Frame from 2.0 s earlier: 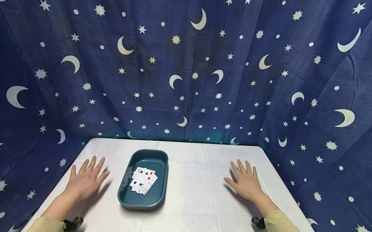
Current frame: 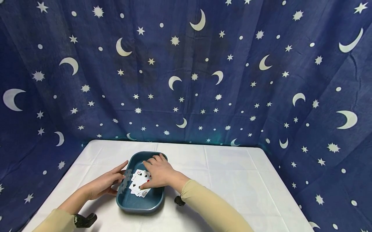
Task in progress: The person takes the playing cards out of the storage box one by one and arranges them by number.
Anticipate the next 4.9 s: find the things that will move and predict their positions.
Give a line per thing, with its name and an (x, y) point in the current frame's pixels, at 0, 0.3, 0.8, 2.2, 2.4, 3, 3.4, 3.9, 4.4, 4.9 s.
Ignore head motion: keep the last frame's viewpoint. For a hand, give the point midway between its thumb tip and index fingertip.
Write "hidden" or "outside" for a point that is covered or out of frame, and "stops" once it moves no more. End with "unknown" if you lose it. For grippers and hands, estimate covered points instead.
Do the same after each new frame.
four of spades playing card: (139, 180) (138, 181) (138, 181) (141, 179) (144, 175) (176, 159) (191, 157) (199, 159) (198, 162) (198, 162)
right hand: (142, 175) (140, 180) (141, 183) (143, 181) (145, 176) (178, 161) (193, 158) (200, 161) stops

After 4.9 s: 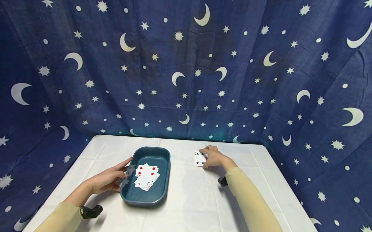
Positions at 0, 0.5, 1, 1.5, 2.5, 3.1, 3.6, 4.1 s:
right hand: (202, 160) (201, 160) (201, 159) (196, 149) (166, 156) (152, 166) (149, 177) (146, 182)

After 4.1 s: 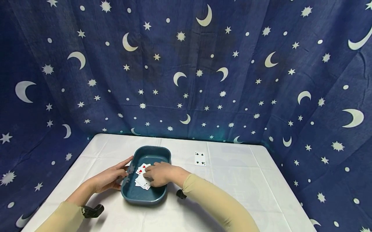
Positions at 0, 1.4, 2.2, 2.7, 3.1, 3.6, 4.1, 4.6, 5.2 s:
four of hearts playing card: (146, 172) (148, 176) (147, 176) (148, 176) (147, 175) (149, 171) (162, 162) (186, 154) (211, 152)
right hand: (147, 181) (149, 177) (149, 178) (150, 178) (149, 176) (150, 171) (163, 162) (188, 155) (213, 153)

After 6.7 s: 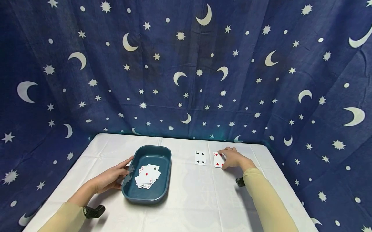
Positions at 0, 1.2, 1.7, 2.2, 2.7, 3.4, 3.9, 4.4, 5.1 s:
right hand: (221, 162) (221, 162) (222, 159) (213, 151) (190, 150) (157, 161) (150, 170) (148, 175) (149, 176)

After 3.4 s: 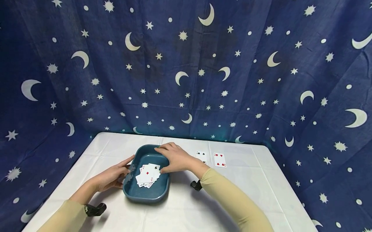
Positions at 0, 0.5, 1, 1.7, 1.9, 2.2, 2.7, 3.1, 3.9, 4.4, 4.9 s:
ace of diamonds playing card: (148, 173) (148, 173) (148, 173) (148, 173) (148, 173) (147, 173) (151, 166) (166, 157) (196, 162) (202, 173) (203, 178)
right hand: (158, 160) (151, 169) (149, 174) (150, 176) (150, 176) (149, 175) (152, 166) (168, 158) (199, 164) (205, 174) (205, 180)

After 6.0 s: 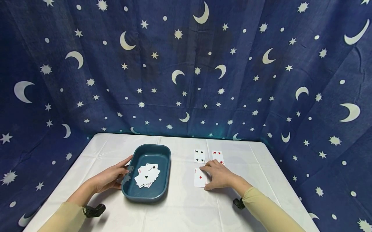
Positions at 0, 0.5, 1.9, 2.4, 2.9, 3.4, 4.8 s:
right hand: (204, 179) (204, 179) (170, 164) (155, 165) (152, 172) (150, 177) (150, 179)

